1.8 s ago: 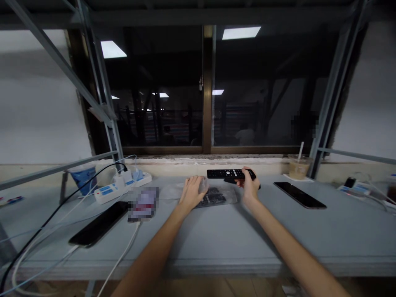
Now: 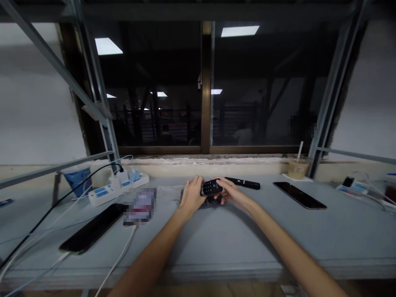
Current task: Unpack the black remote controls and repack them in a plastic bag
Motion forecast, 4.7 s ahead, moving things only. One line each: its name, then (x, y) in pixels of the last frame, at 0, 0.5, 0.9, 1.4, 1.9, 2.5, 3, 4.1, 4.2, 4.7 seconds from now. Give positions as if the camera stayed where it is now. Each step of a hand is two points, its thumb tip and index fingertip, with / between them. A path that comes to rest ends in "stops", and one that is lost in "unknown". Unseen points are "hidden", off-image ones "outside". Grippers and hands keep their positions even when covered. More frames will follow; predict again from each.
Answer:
black remote control: (205, 189) (201, 192) (212, 181) (214, 179) (210, 183) (204, 186) (201, 189) (202, 191) (203, 192) (204, 196)
clear plastic sleeve: (183, 194) (187, 194) (196, 185) (203, 182) (202, 185) (203, 186) (203, 189) (205, 189) (207, 190) (207, 195)
left hand: (204, 190)/(205, 186) (207, 192)/(210, 186) (200, 189)/(201, 179) (207, 188)/(202, 179) (209, 190)/(204, 181) (211, 193)/(207, 183) (214, 196)/(210, 184) (212, 194)/(210, 184) (213, 196)/(211, 185) (216, 199)/(213, 189)
right hand: (216, 182)/(211, 181) (212, 187)/(205, 181) (228, 172)/(219, 171) (232, 169)/(223, 168) (225, 176)/(222, 172) (222, 179)/(219, 178) (218, 181)/(221, 188) (218, 180)/(216, 183) (217, 184)/(216, 187) (218, 186)/(217, 183)

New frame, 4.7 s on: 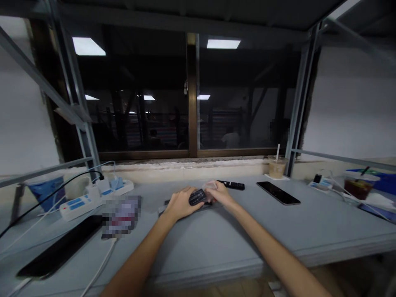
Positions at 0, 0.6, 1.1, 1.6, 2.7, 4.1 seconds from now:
black remote control: (191, 200) (195, 217) stops
black remote control: (230, 184) (230, 184) (227, 185) (227, 184) (228, 183) (220, 186)
clear plastic sleeve: (194, 199) (198, 216) stops
left hand: (203, 203)/(200, 193) (213, 224)/(209, 211) (204, 197)/(203, 196) (177, 186)/(178, 187) (175, 192)/(175, 195) (175, 193)/(171, 198)
right hand: (205, 190)/(204, 186) (211, 188)/(210, 189) (219, 184)/(218, 180) (232, 189)/(236, 181) (233, 187)/(236, 182) (227, 193)/(221, 185)

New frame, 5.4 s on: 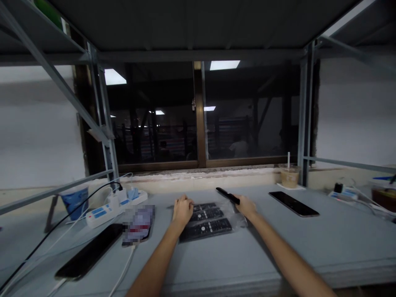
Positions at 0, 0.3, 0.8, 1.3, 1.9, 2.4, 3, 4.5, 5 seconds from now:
black remote control: (230, 196) (230, 196) (230, 196) (231, 197) (230, 197) (230, 197) (230, 197) (225, 184) (222, 184)
left hand: (190, 204)/(193, 205) (191, 207)/(190, 206) (193, 202)/(192, 202) (193, 206)/(200, 204) (201, 205)/(198, 206) (198, 201)/(199, 199) (196, 203)/(200, 202) (199, 207)/(201, 201) (196, 205)/(199, 205)
right hand: (239, 205)/(232, 196) (239, 205)/(232, 196) (239, 205)/(232, 196) (239, 205)/(231, 196) (239, 205)/(231, 196) (238, 205)/(231, 196) (237, 204)/(230, 197) (231, 193)/(225, 187) (228, 192)/(223, 187)

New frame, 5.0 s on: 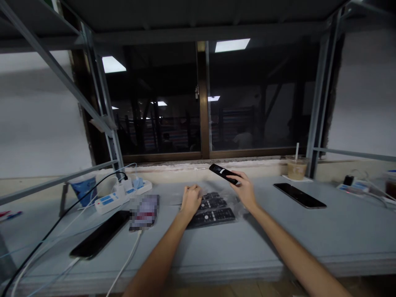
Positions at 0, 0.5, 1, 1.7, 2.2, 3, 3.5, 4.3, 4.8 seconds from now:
black remote control: (226, 175) (226, 172) (225, 174) (232, 180) (230, 184) (227, 187) (224, 187) (217, 190) (209, 193)
clear plastic sleeve: (199, 191) (198, 191) (196, 192) (192, 194) (190, 196) (190, 199) (188, 199) stops
left hand: (199, 194)/(202, 194) (202, 196)/(205, 192) (203, 196)/(205, 190) (204, 196)/(206, 190) (207, 197)/(209, 185) (215, 201)/(213, 194) (216, 200)/(212, 193) (214, 199)/(211, 191) (212, 200)/(209, 191)
right hand: (231, 182)/(226, 177) (235, 182)/(230, 182) (232, 178)/(232, 176) (243, 175)/(243, 179) (241, 176)/(241, 179) (240, 173)/(239, 178) (242, 173)/(239, 179) (231, 177)/(227, 181) (221, 184)/(218, 186)

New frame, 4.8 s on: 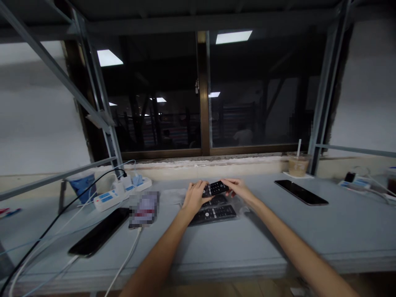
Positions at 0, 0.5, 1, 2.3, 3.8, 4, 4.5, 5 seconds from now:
clear plastic sleeve: (186, 195) (186, 194) (192, 196) (201, 190) (205, 191) stops
right hand: (222, 181)/(219, 183) (217, 190)/(214, 189) (219, 184)/(218, 187) (224, 181)/(222, 176) (219, 186)/(217, 180) (225, 180)/(218, 179) (216, 189)/(216, 187) (218, 187)/(218, 189)

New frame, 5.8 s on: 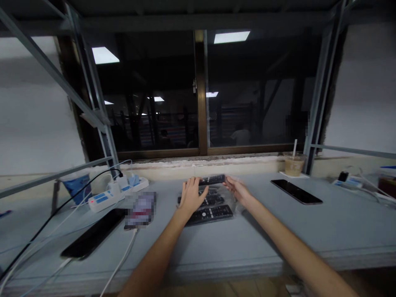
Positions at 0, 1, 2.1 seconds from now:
left hand: (207, 187)/(203, 183) (216, 203)/(214, 194) (222, 217)/(221, 196)
right hand: (225, 178)/(225, 178) (221, 183)/(221, 176) (225, 189)/(221, 181)

